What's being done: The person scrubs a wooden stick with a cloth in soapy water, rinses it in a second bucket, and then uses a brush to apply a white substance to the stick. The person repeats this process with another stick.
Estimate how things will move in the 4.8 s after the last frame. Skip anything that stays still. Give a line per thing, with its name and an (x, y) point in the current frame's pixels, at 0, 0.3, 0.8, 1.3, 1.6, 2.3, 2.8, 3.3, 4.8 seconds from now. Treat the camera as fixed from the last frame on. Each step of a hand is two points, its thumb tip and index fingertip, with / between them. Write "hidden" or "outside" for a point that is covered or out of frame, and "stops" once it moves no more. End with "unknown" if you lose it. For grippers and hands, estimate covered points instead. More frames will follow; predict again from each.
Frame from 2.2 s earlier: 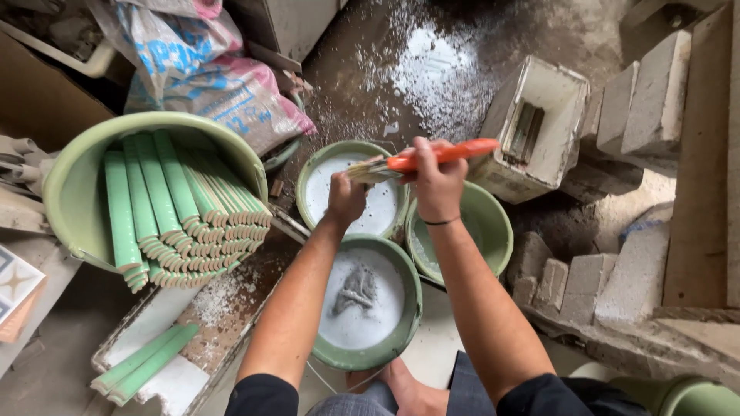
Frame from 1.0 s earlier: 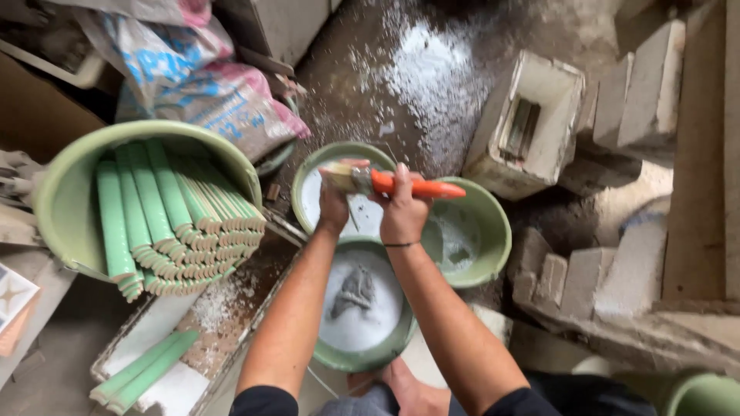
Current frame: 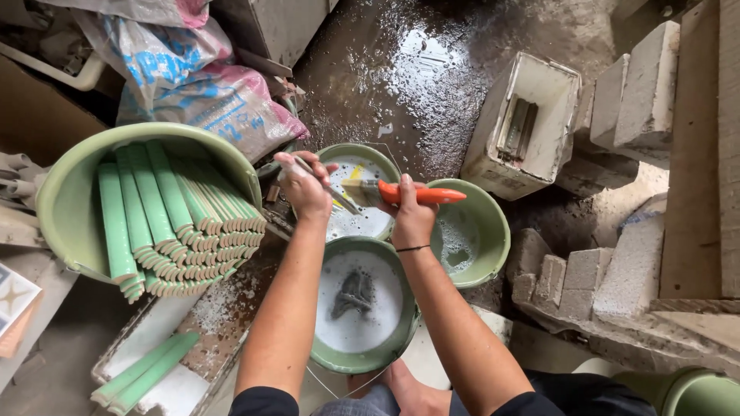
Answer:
orange-handled paintbrush: (399, 193) (389, 199) (386, 199) (382, 195) (386, 172) (385, 198) (394, 167) (397, 193) (369, 193)
flat tan stick: (326, 185) (326, 178) (328, 180) (330, 178) (349, 197) (319, 178) (323, 176) (327, 174) (306, 150)
left hand: (274, 157)/(314, 160) (287, 155)/(323, 148) (285, 162)/(319, 151) (298, 166)/(332, 149) (318, 177)/(347, 175) (269, 163)/(305, 150) (330, 176)/(341, 176) (301, 165)/(349, 158) (313, 158)/(321, 138)
right hand: (403, 175)/(401, 187) (397, 184)/(393, 194) (393, 184)/(388, 194) (389, 179)/(384, 191) (394, 150)/(384, 166) (393, 182)/(389, 195) (391, 146)/(389, 164) (407, 177)/(400, 189) (391, 206)/(388, 195)

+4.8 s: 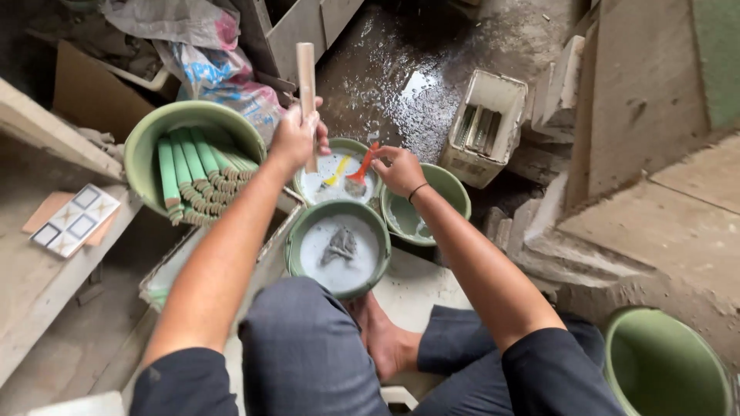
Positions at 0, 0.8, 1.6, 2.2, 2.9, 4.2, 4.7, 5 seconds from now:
flat tan stick: (308, 107) (326, 192) (333, 188) (322, 198) (343, 225) (339, 264) (347, 262) (353, 253)
gray cloth: (340, 245) (344, 243) (350, 244) (361, 240) (361, 224) (346, 250) (349, 251) (356, 238)
left hand: (312, 111)/(318, 101) (330, 199)/(332, 196) (339, 187)/(336, 182) (319, 207)/(318, 199) (339, 236)/(336, 224) (341, 281)/(332, 262) (351, 284)/(344, 264) (352, 278)/(346, 257)
right hand: (372, 162)/(370, 155) (339, 263)/(335, 226) (347, 244)/(344, 236) (347, 240)/(353, 234) (376, 210)/(360, 220) (346, 238)/(344, 236) (350, 234)/(353, 247) (352, 228)/(347, 240)

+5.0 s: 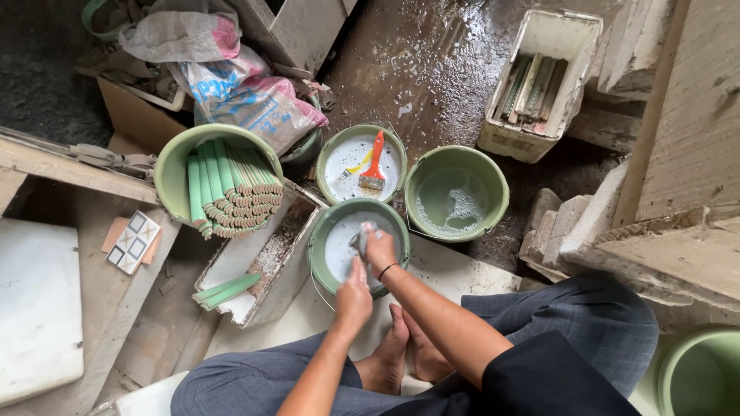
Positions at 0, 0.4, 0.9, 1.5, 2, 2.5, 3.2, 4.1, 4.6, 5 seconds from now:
flat tan stick: (361, 254) (359, 253) (361, 254) (355, 251) (360, 259) (347, 245) (316, 208) (345, 259) (352, 247) (344, 248)
gray cloth: (362, 239) (359, 245) (361, 244) (355, 244) (361, 239) (352, 244) (343, 250) (376, 225) stops
left hand: (358, 280)/(354, 258) (357, 276)/(354, 257) (360, 270)/(358, 253) (355, 274)/(351, 254) (360, 286)/(354, 263) (347, 265)/(344, 249) (303, 184)/(309, 189) (330, 284)/(332, 283) (340, 254)/(343, 260) (337, 260)/(332, 253)
right hand: (358, 230)/(356, 240) (359, 234)/(358, 242) (364, 229)/(361, 241) (354, 234)/(359, 239) (365, 226)/(363, 235) (349, 237)/(350, 249) (330, 246)/(339, 251) (381, 209)/(375, 222) (378, 208)/(365, 213) (373, 212)/(369, 221)

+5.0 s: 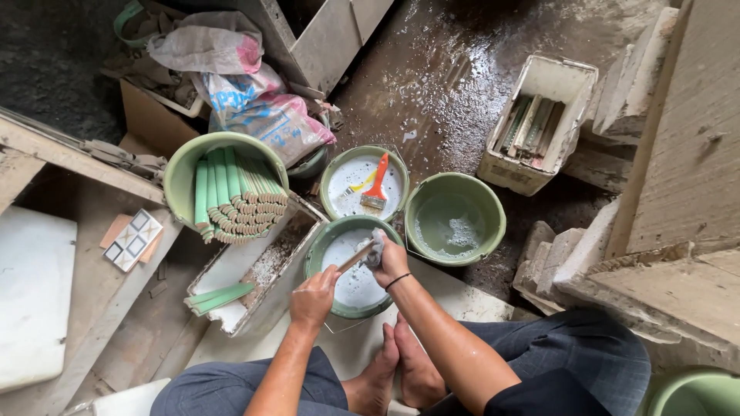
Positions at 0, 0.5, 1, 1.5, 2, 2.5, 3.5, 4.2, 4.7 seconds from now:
flat tan stick: (348, 263) (351, 264) (365, 270) (364, 260) (363, 262) (368, 267) (356, 246) (323, 223) (303, 225)
gray cloth: (376, 247) (377, 250) (373, 251) (367, 253) (363, 250) (367, 245) (359, 247) (342, 258) (349, 251)
left hand: (340, 275)/(335, 268) (344, 276)/(340, 270) (357, 286)/(360, 288) (357, 277)/(360, 275) (357, 279)/(360, 276) (361, 285)/(365, 279) (353, 273)/(358, 267) (303, 189)/(315, 193) (267, 201)/(283, 201)
right hand: (379, 231)/(374, 240) (388, 236)/(380, 237) (371, 232)/(373, 238) (365, 239)/(362, 246) (365, 234)/(363, 240) (372, 225)/(365, 236) (360, 233)/(358, 247) (335, 252)/(340, 256) (341, 246)/(344, 245)

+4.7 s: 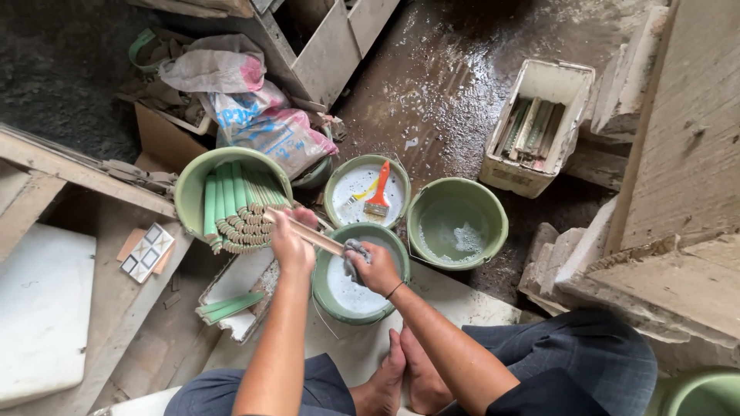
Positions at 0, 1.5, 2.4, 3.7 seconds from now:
flat tan stick: (309, 233) (333, 250) (334, 254) hidden
gray cloth: (355, 258) (375, 253) (375, 261) (361, 285)
left hand: (273, 211)/(288, 211) (326, 243)/(337, 241) (334, 262)/(339, 271) (451, 210)/(456, 203)
right hand: (346, 252)/(348, 251) (373, 232)/(363, 241) (383, 236)/(374, 237) (471, 210)/(463, 210)

